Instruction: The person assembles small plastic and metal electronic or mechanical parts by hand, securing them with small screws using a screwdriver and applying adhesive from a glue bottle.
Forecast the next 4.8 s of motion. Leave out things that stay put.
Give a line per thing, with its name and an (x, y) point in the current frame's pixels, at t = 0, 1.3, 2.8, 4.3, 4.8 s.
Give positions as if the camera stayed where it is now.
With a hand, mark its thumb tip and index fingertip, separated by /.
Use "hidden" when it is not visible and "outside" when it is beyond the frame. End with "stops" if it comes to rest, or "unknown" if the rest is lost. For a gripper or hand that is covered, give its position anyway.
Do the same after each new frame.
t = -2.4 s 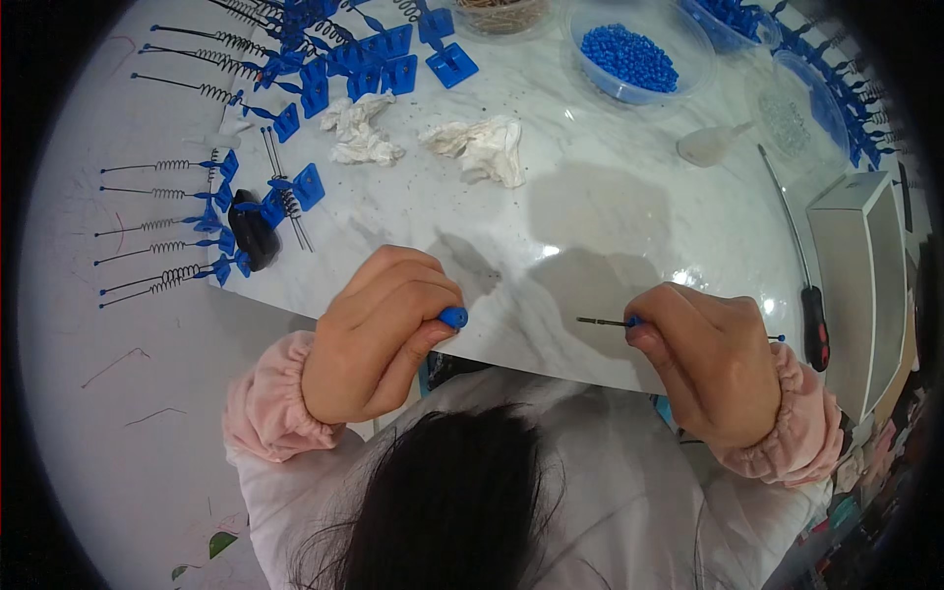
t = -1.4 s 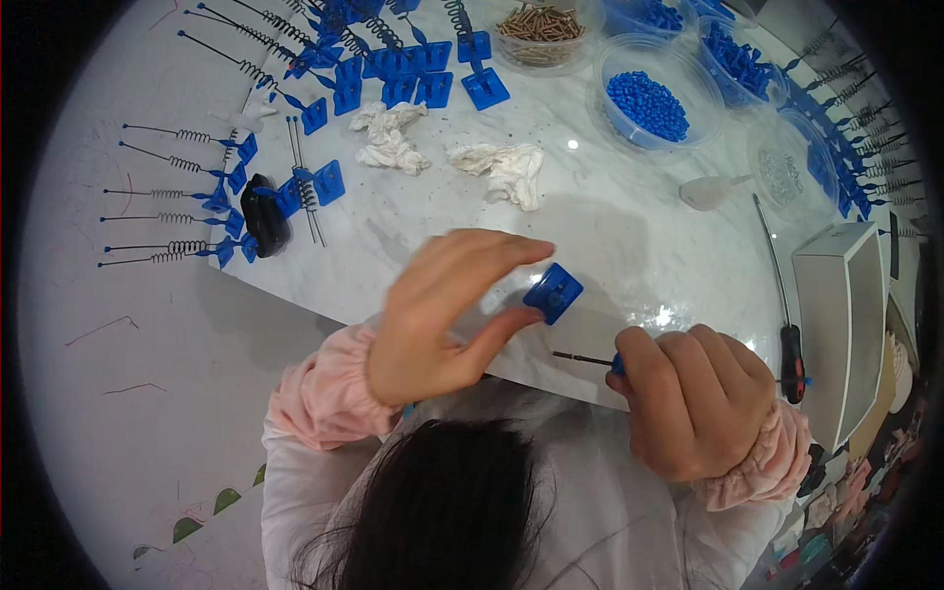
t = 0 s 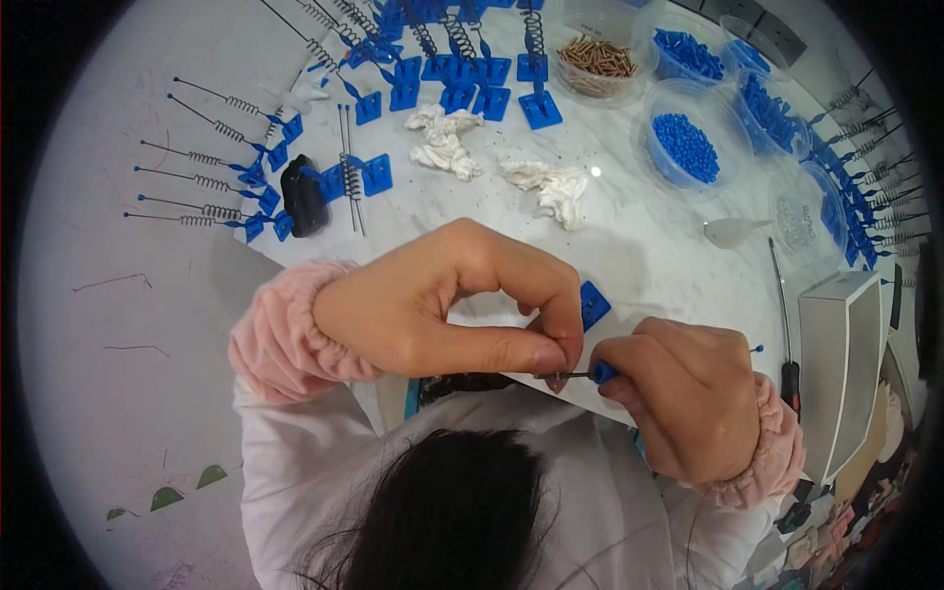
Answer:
black coiled wire antenna with blue ends: (602, 372) (589, 334) (596, 305) (616, 284) (633, 282)
left hand: (541, 377)/(541, 379) (558, 343)/(552, 331) (560, 305)/(555, 285) (547, 202)/(533, 198) (534, 213)/(585, 170)
right hand: (600, 396)/(608, 366) (583, 337)/(594, 304) (592, 327)/(586, 340) (623, 285)/(613, 310) (628, 297)/(625, 309)

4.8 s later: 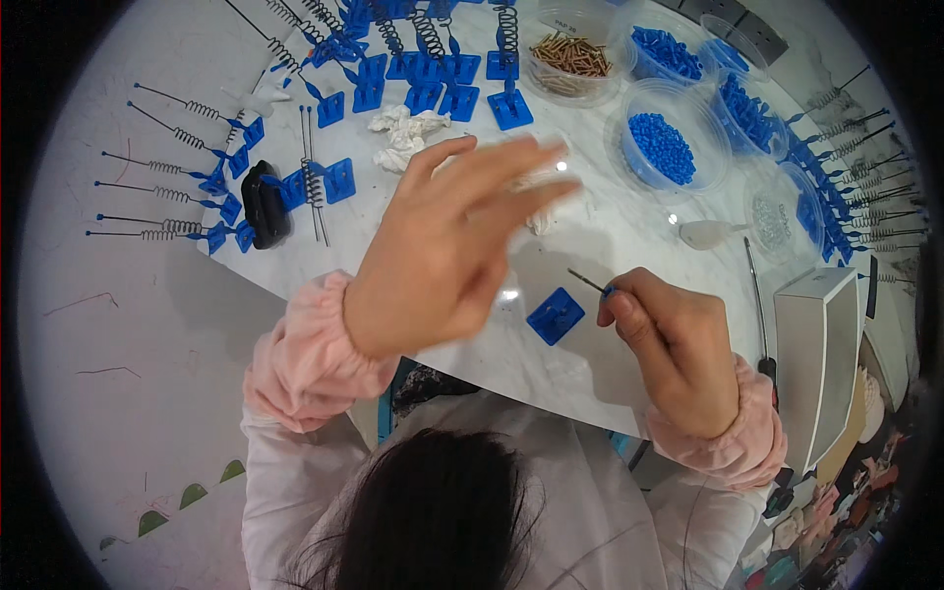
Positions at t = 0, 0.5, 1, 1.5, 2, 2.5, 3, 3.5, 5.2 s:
blue plastic square base with swivel socket: (555, 316) (555, 316) (555, 316) (562, 324) (572, 341) (606, 327) (593, 308) (592, 308) (586, 315)
black coiled wire antenna with blue ends: (608, 292) (608, 358) (649, 257) (640, 256) (680, 253) stops
long screwdriver with black and red handle: (764, 347) (764, 347) (764, 347) (764, 347) (764, 347) (764, 347) (757, 341) (756, 402) (669, 396)
left hand: (502, 223)/(558, 177) (457, 363)/(478, 348) (487, 206)/(521, 175) (532, 330)/(558, 318) (540, 347)/(578, 330) (602, 341)/(629, 309) (560, 331)/(594, 287) (562, 331)/(591, 286) (541, 330)/(567, 300)
right hand: (604, 309)/(600, 319) (611, 368)/(626, 360) (652, 275)/(649, 248) (647, 272)/(643, 233) (605, 369)/(611, 295) (610, 362)/(623, 334) (760, 404)/(783, 388) (767, 472)/(785, 452) (733, 443)/(735, 419)

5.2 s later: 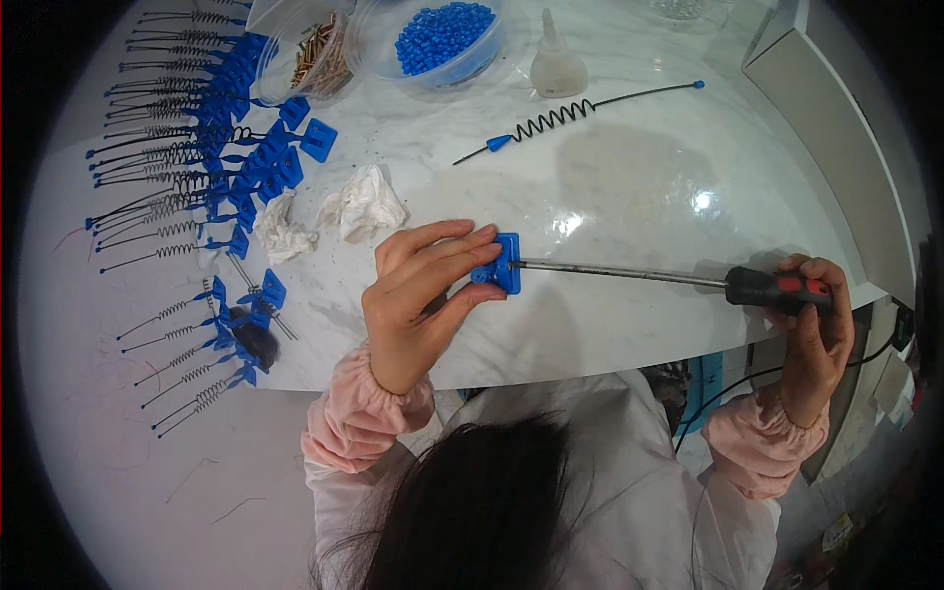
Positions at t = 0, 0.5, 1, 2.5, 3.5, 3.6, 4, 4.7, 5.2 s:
long screwdriver with black and red handle: (693, 280) (691, 271) (691, 272) (673, 250) (682, 241) (680, 241) (691, 244) (693, 234) (696, 237)
left hand: (490, 297)/(487, 254) (495, 299)/(489, 255) (496, 296)/(489, 252) (459, 288)/(480, 249) (491, 285)/(474, 216) (493, 287)/(478, 216) (501, 288)/(485, 223) (506, 288)/(495, 228) (506, 288)/(495, 229)
right hand: (805, 307)/(799, 265) (812, 278)/(797, 242) (788, 310)/(784, 264) (769, 273)/(757, 226) (777, 264)/(763, 221) (776, 263)/(759, 216) (787, 256)/(765, 213) stops

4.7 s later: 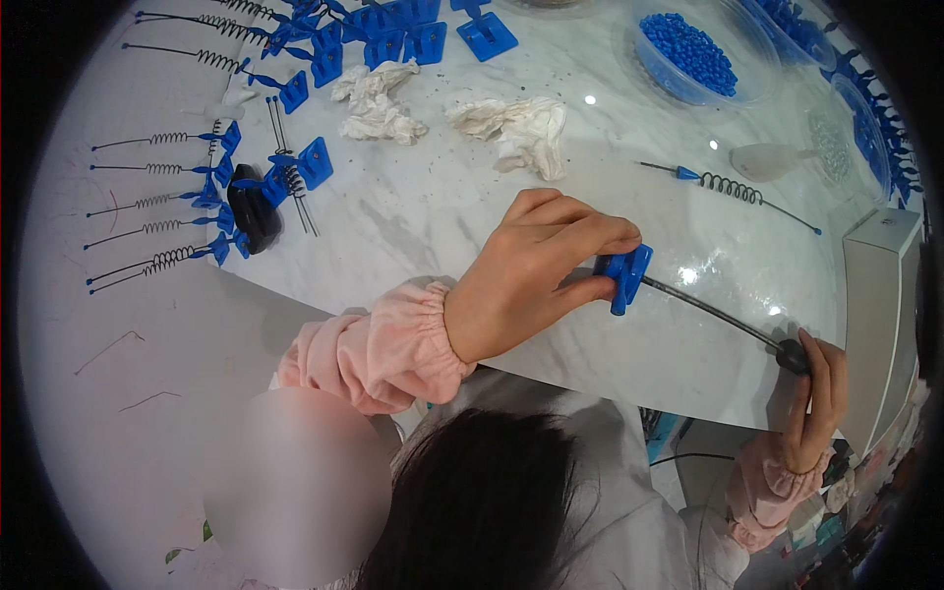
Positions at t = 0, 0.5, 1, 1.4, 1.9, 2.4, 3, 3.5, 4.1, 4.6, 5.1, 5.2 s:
right hand: (792, 377)/(800, 338) (794, 382)/(800, 338) (792, 380)/(800, 342) (790, 380)/(798, 340) (793, 375)/(799, 335) (794, 377)/(802, 336) (790, 373)/(799, 326) (789, 372)/(799, 325) (791, 362)/(799, 321) (786, 365)/(796, 321) (787, 360)/(794, 318) (784, 359)/(791, 312)

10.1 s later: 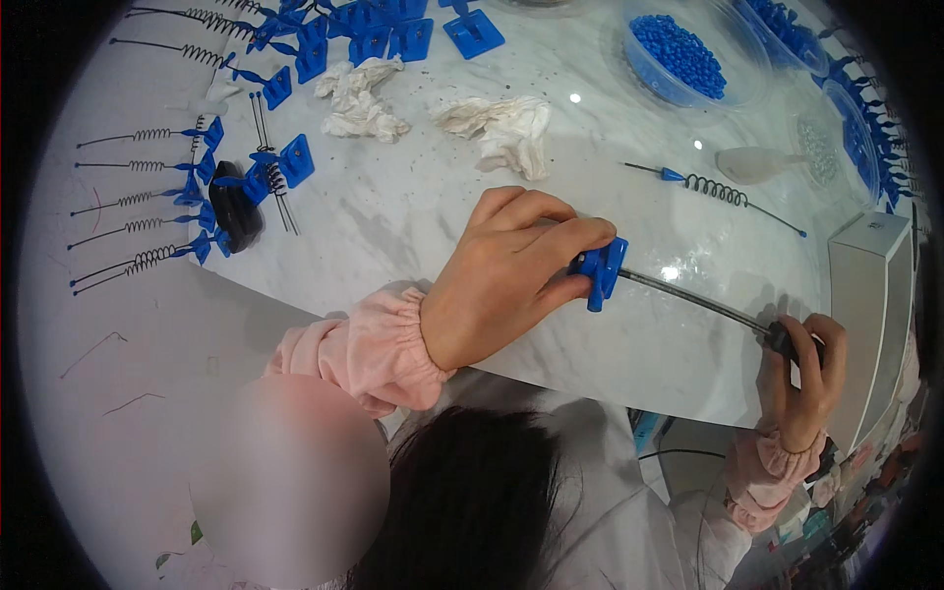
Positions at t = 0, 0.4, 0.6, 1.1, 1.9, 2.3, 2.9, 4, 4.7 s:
long screwdriver with black and red handle: (724, 311) (723, 306) (723, 310) (722, 308) (717, 307) (718, 309) (716, 311) (745, 274) (750, 279)
right hand: (779, 353)/(792, 314) (777, 349)/(786, 308) (778, 346)/(790, 308) (771, 349)/(781, 308) (766, 355)/(776, 312) (772, 350)/(783, 310) (768, 352)/(781, 313) (775, 330)/(790, 289) (626, 284)/(631, 260)

